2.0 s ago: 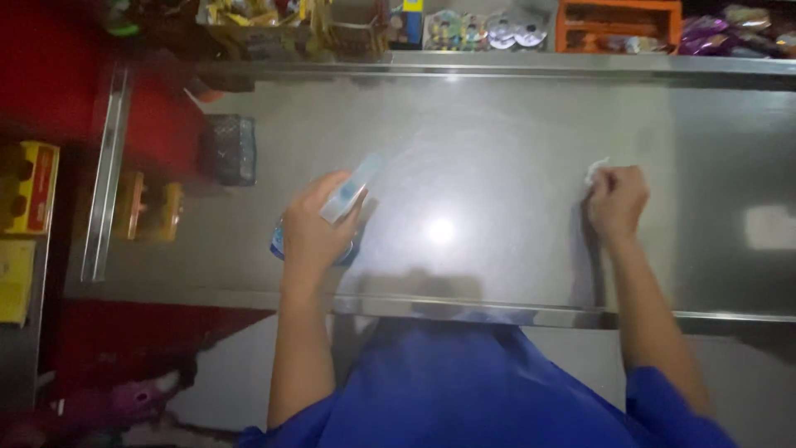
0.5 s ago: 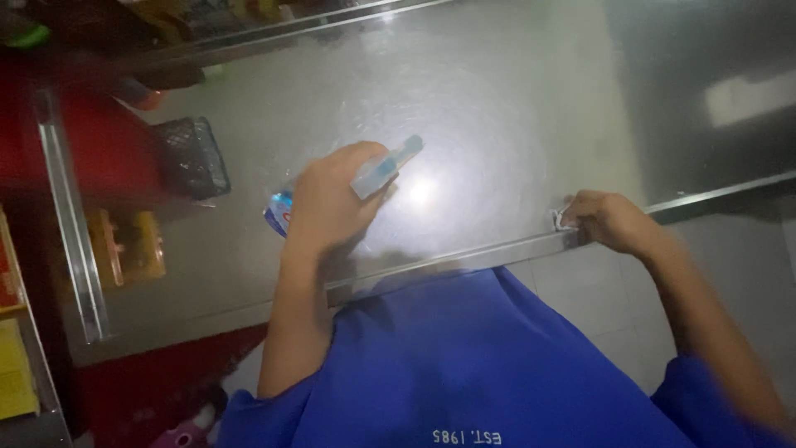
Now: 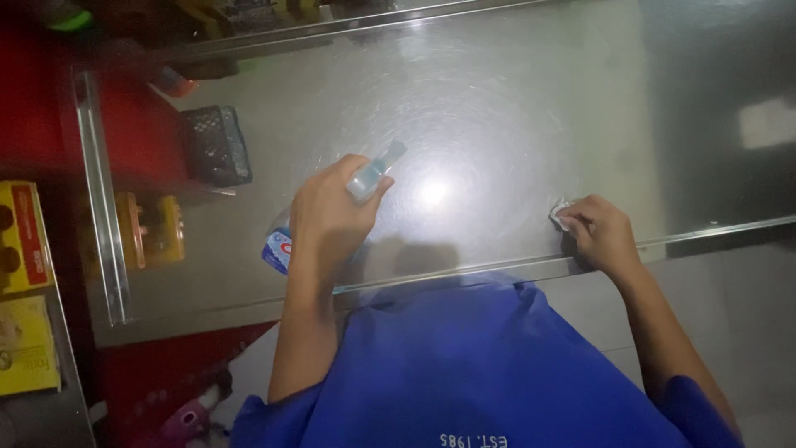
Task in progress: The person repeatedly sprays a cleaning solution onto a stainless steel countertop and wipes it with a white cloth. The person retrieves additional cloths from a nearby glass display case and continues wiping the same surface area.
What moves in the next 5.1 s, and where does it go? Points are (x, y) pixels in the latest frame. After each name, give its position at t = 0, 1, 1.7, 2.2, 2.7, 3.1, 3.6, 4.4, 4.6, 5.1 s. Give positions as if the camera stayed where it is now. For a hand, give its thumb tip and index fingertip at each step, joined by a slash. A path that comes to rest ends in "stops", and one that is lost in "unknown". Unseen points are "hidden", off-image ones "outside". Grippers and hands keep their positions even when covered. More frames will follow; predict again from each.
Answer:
blue spray bottle: (346, 202) (327, 191) (354, 192) (534, 266) outside outside outside outside outside outside
small crumpled white tissue: (561, 215) (462, 150) (472, 156) hidden hidden hidden hidden hidden hidden hidden
left hand: (390, 183)/(375, 177) (360, 167)/(340, 158) (392, 177)/(370, 160) (573, 273)/(576, 247) outside outside outside outside outside outside
right hand: (563, 219)/(560, 218) (459, 152)/(469, 146) (476, 168)/(489, 158) (663, 322)/(653, 321) outside outside outside outside outside outside

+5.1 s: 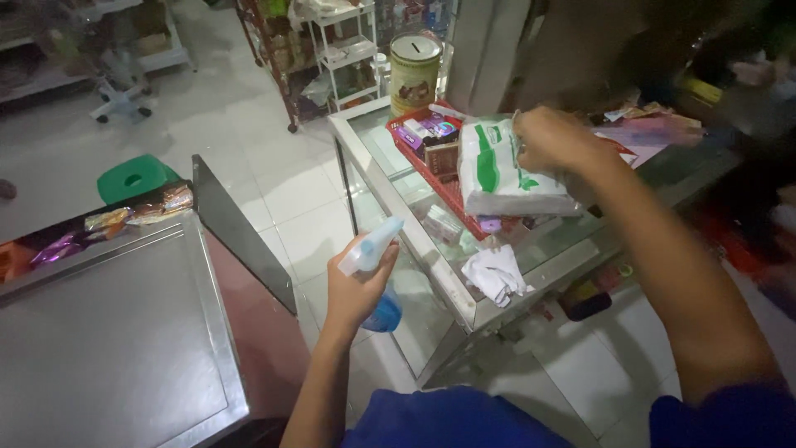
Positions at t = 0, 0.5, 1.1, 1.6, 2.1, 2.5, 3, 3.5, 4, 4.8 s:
blue spray bottle: (374, 268) (373, 274) (375, 275) (378, 275) (380, 276) (380, 276) (378, 274) (366, 279) (343, 287) (331, 297)
folded white tissues: hidden hidden hidden (533, 102) (610, 65) (536, 168) (528, 170) (510, 164) (520, 160) (573, 105)
left hand: (400, 247)/(393, 245) (399, 255)/(391, 251) (402, 256)/(392, 249) (400, 258)/(397, 248) (404, 258)/(400, 256) (404, 254)/(395, 251) (403, 254)/(395, 251) (391, 259)/(382, 254) (368, 266)/(363, 259) (349, 281)/(347, 270)
right hand: (525, 153)/(531, 152) (526, 158)/(533, 154) (518, 159)/(519, 148) (552, 79)/(542, 70) (615, 49)/(599, 60) (519, 146)/(521, 137) (503, 155)/(517, 140) (497, 148)/(504, 140) (498, 128)/(510, 125) (573, 78)/(577, 71)

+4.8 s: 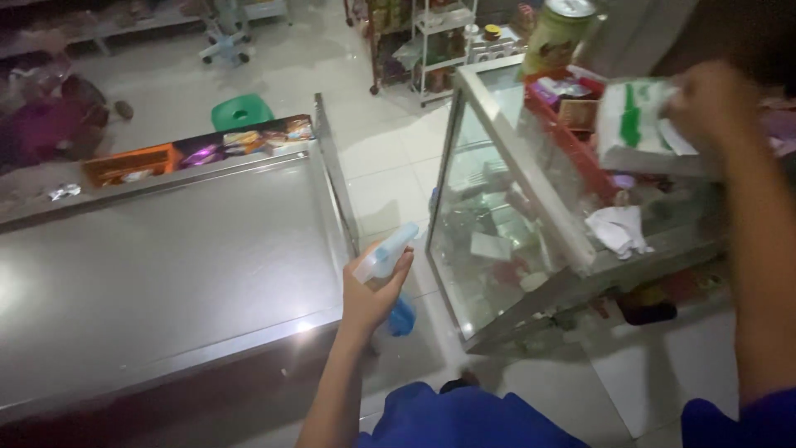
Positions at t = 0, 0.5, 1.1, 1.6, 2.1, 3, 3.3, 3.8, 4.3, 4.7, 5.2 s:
blue spray bottle: (391, 271) (341, 356) (218, 427) (125, 437) (69, 433) outside outside outside outside outside outside
folded white tissues: (678, 134) (519, 219) (313, 329) (326, 324) (314, 285) (319, 273) (220, 336) outside outside outside outside
left hand: (411, 261)/(410, 250) (353, 336)/(351, 323) (233, 396)/(216, 382) (146, 408)/(133, 395) (91, 400)/(82, 396) outside outside outside outside outside outside

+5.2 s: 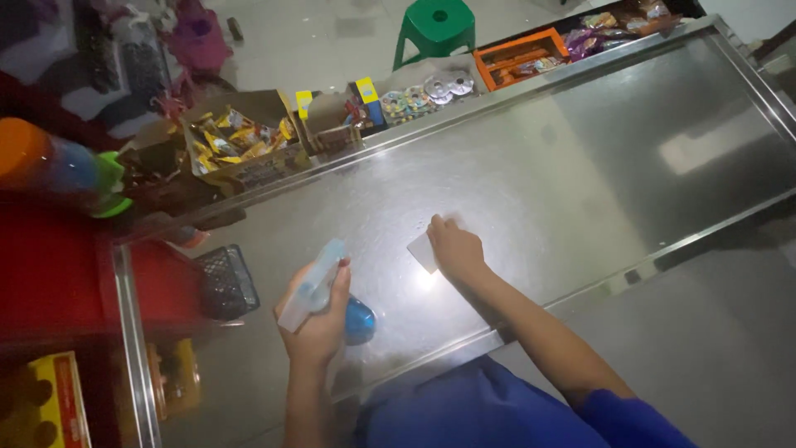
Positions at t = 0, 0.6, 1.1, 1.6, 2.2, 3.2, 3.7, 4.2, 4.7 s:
blue spray bottle: (326, 296) (324, 296) (322, 292) (330, 281) (351, 266) (355, 258) (325, 282) (333, 297) (350, 296)
folded white tissues: (424, 249) (436, 219) (540, 186) (381, 246) (564, 131) (508, 125) (397, 215) (526, 182) (484, 227)
left hand: (346, 273)/(335, 258) (342, 275)/(328, 262) (345, 263)/(333, 262) (349, 253)/(336, 250) (366, 251)/(356, 235) (372, 239)/(359, 227) (342, 257)/(328, 252) (353, 275)/(339, 267) (366, 270)/(355, 261)
right hand: (432, 232)/(439, 228) (445, 210)/(446, 205) (533, 179)/(536, 181) (377, 232)/(374, 234) (565, 132)/(568, 123) (506, 117)/(508, 119) (391, 207)/(390, 208) (524, 175)/(525, 184) (478, 222)/(477, 231)

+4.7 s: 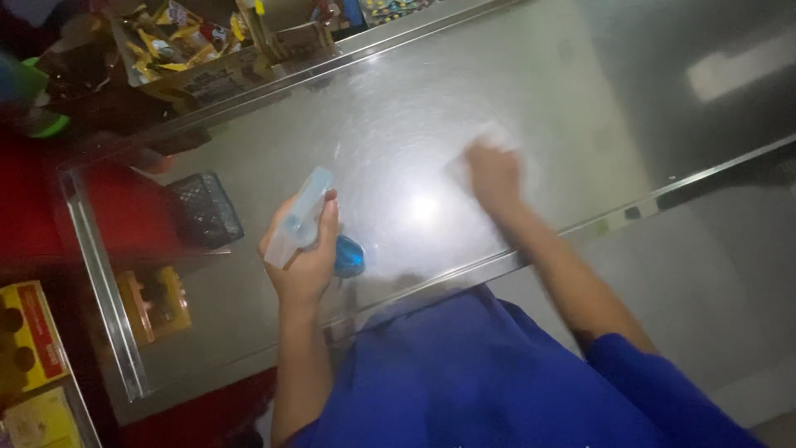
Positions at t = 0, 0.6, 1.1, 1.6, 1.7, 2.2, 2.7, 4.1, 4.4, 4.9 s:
blue spray bottle: (313, 229) (331, 227) (313, 227) (244, 267) (224, 277) (202, 269) (178, 256) (118, 248) (123, 242) (137, 240)
folded white tissues: (479, 157) (418, 206) (608, 165) (408, 244) (364, 260) (477, 179) (467, 142) (215, 142) (381, 80) (443, 34)
left hand: (332, 201)/(320, 191) (353, 203)/(343, 193) (336, 202)/(322, 191) (262, 239)/(245, 231) (243, 249)/(226, 244) (227, 243)/(208, 237) (207, 241)/(182, 229) (130, 219)/(119, 218) (135, 214)/(112, 215) (152, 213)/(127, 211)
right hand: (473, 151)/(472, 161) (423, 208)/(423, 211) (599, 169)/(606, 161) (418, 270)/(404, 265) (378, 287)/(367, 282) (473, 182)/(482, 180) (466, 139)/(471, 135) (214, 142)/(217, 141) (376, 65)/(377, 72) (447, 28)/(447, 19)

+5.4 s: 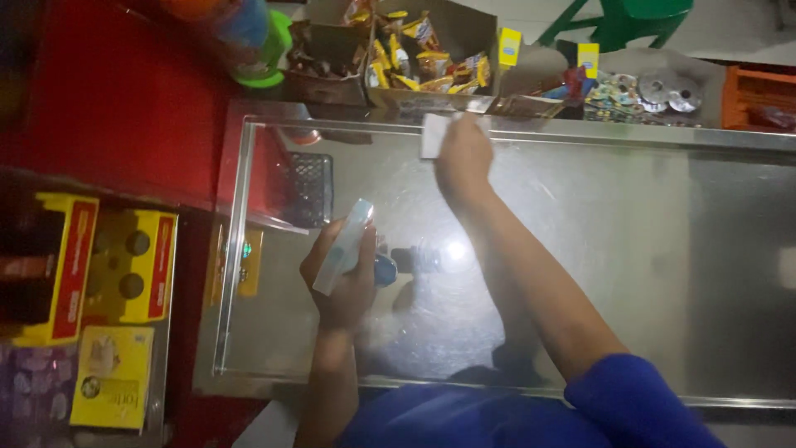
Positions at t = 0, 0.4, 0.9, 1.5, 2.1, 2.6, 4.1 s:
blue spray bottle: (353, 251) (332, 263) (331, 274) (335, 291) (401, 294) (471, 260) (533, 236)
folded white tissues: (445, 134) (489, 161) (555, 178) (567, 203) (450, 252) (673, 215) (675, 246)
left hand: (373, 228)/(360, 222) (352, 235)/(340, 233) (350, 252)/(339, 250) (361, 269)/(347, 266) (426, 272)/(414, 267) (491, 243)/(483, 235) (556, 220)/(554, 213)
right hand: (453, 127)/(453, 138) (488, 156)/(486, 162) (560, 177)/(560, 177) (572, 205)/(569, 208) (447, 247)/(445, 250) (671, 213)/(671, 213) (673, 249)/(677, 245)

